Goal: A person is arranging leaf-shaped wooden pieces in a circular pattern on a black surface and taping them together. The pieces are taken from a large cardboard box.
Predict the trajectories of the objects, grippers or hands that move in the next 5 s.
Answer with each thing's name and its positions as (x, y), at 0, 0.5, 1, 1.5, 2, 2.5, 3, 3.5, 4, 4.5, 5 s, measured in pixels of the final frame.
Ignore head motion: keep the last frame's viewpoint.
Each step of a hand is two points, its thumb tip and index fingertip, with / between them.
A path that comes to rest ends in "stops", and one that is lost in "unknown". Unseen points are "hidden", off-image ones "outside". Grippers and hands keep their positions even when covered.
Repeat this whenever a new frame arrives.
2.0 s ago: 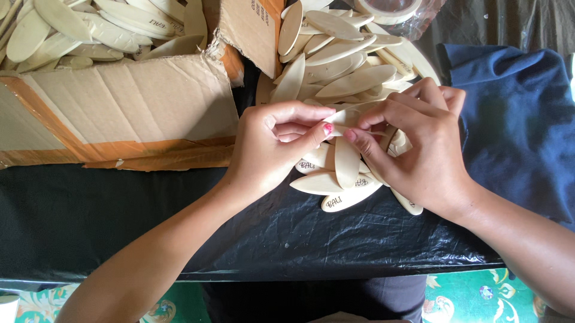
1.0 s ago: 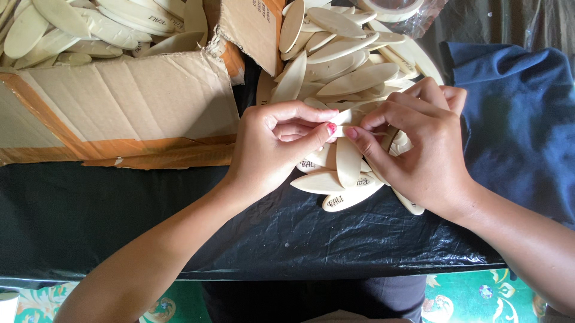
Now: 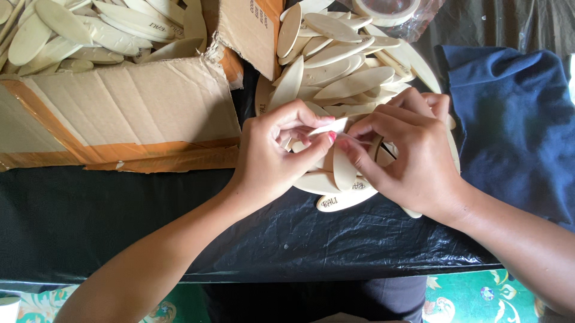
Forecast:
leaf-shaped wooden piece: (334, 127) (338, 121) (339, 121) (339, 122) (340, 124) (348, 126) (337, 132) (334, 125) (316, 113) (320, 90) (311, 78)
thin roll of tape: (395, 157) (395, 163) (391, 161) (393, 159) (395, 160) (396, 158) (392, 167) (389, 168) (365, 168) (369, 140) (525, 20)
left hand: (332, 139)/(321, 136) (326, 130)/(316, 127) (326, 132)/(322, 129) (327, 132)/(323, 126) (329, 134)/(325, 130) (336, 142)/(331, 137) (333, 144)/(319, 139) (332, 131)/(338, 114) (324, 127)/(326, 118) (315, 109)/(323, 95) (303, 97)/(311, 82)
right hand: (341, 144)/(351, 140) (344, 136)/(353, 143) (342, 134)/(355, 141) (343, 133)/(361, 143) (344, 132)/(364, 146) (347, 135)/(361, 100) (343, 142)/(357, 117) (345, 145)/(359, 86) (350, 143)/(360, 113) (381, 101)/(373, 90) outside/(573, 34)

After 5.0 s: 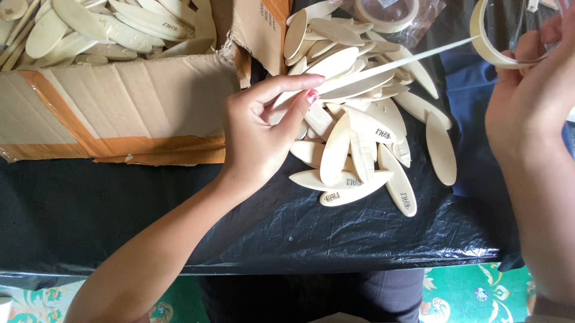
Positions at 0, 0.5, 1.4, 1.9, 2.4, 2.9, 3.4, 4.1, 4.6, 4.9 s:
leaf-shaped wooden piece: (318, 75) (317, 83) (332, 126) (334, 126) (332, 124) (345, 118) (344, 125) (332, 120) (336, 122) (333, 125)
thin roll of tape: (512, 29) (421, 72) stops
left hand: (310, 93)/(318, 79) (303, 97)/(314, 88) (334, 132)/(346, 114) (334, 131)/(346, 114) (332, 130)/(345, 114) (332, 134)/(349, 100) (338, 136)/(346, 120) (334, 129)/(335, 120) (339, 129)/(334, 128) (339, 131)/(334, 130)
right hand: (572, 5)/(555, 42) (458, 50)/(450, 44) (356, 127)/(366, 122) (357, 122)/(366, 117) (355, 121)/(365, 116) (352, 129)/(370, 98) (355, 129)/(366, 112) (358, 121)/(366, 113) (360, 126)/(373, 116) (358, 123)/(369, 117)

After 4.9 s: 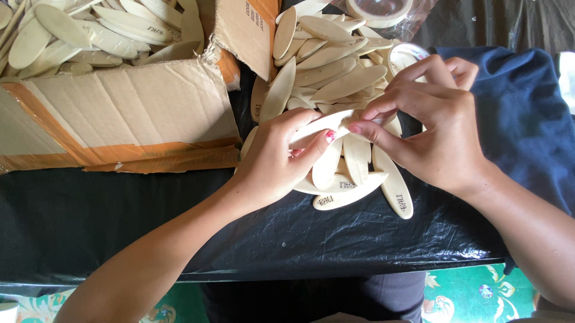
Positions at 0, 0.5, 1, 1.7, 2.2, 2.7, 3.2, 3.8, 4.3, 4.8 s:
leaf-shaped wooden piece: (324, 127) (323, 125) (323, 126) (332, 135) (327, 133) (324, 126) (318, 134) (316, 137) stops
left hand: (330, 134)/(326, 132) (329, 133)/(324, 137) (329, 132)/(327, 134) (340, 144)/(331, 124) (338, 139)/(332, 133) (329, 129)/(338, 111) (330, 140)/(335, 118) (328, 139)/(338, 122) (331, 142)/(337, 123) (332, 145)/(339, 126)
right hand: (350, 125)/(361, 118) (349, 126)/(361, 118) (349, 127)/(361, 117) (350, 140)/(358, 122) (345, 136)/(352, 120) (356, 128)/(349, 100) (349, 138)/(349, 121) (349, 142)/(349, 128) (353, 139)/(349, 125) (348, 142)/(348, 124)

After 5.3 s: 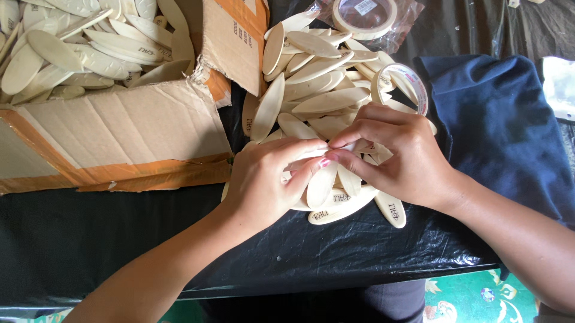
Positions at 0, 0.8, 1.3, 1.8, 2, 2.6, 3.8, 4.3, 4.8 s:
leaf-shaped wooden piece: (304, 156) (307, 161) (305, 167) (304, 165) (303, 168) (299, 170) (283, 132) (307, 155) (315, 156)
thin roll of tape: (400, 91) (400, 91) (400, 91) (400, 91) (400, 91) (400, 91) (377, 126) stops
left hand: (322, 160)/(323, 145) (328, 164)/(326, 151) (323, 160)/(321, 162) (325, 165)/(323, 164) (326, 170)/(329, 169) (326, 170)/(330, 169) (297, 129)/(305, 123) (322, 155)/(329, 141) (326, 162)/(329, 147)
right hand: (330, 155)/(330, 145) (337, 158)/(332, 145) (339, 160)/(332, 154) (335, 163)/(333, 159) (334, 172)/(331, 167) (335, 163)/(329, 161) (328, 194)/(321, 183) (376, 114)/(359, 135) (343, 163)/(343, 147)

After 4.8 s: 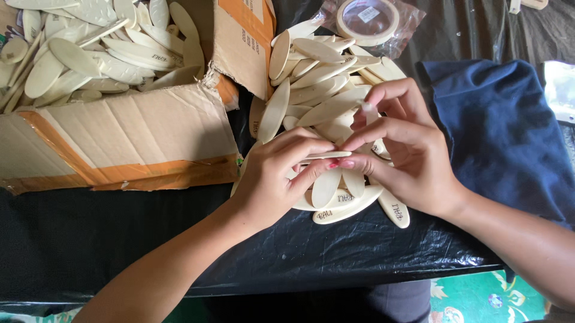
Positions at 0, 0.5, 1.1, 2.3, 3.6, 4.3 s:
thin roll of tape: (382, 130) (382, 127) (396, 113) (381, 117) (390, 116) (414, 105)
left hand: (330, 162)/(333, 148) (334, 158)/(331, 152) (337, 170)/(320, 166) (329, 156)/(319, 141) (329, 160)/(322, 152) (322, 164)/(315, 146)
right hand: (346, 162)/(346, 147) (348, 157)/(347, 149) (358, 169)/(354, 152) (364, 131)/(351, 129) (360, 143)/(355, 136) (376, 130)/(374, 128)

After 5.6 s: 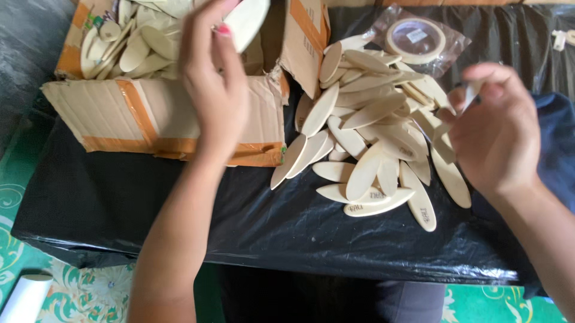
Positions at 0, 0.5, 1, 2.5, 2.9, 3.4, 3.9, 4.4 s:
thin roll of tape: (447, 139) (476, 111) (415, 139) (433, 142) (421, 148) (420, 150) (425, 149) (425, 143)
leaf-shaped wooden piece: (320, 109) (320, 109) (330, 104) (349, 123) (381, 132) (382, 133) (379, 127) (379, 130)
left hand: (219, 29)/outside (314, 85)/(324, 78) (333, 113)/(333, 81) (336, 100)/(342, 86) (372, 148)/(375, 128) (368, 142)/(374, 131) (362, 131)/(367, 122) (366, 134)/(376, 126)
right hand: (481, 92)/(472, 78) outside (408, 138)/(404, 122) (430, 124)/(434, 121) (396, 144)/(396, 134) (394, 139)/(390, 136) (402, 136)/(395, 136) (398, 135)/(394, 134)

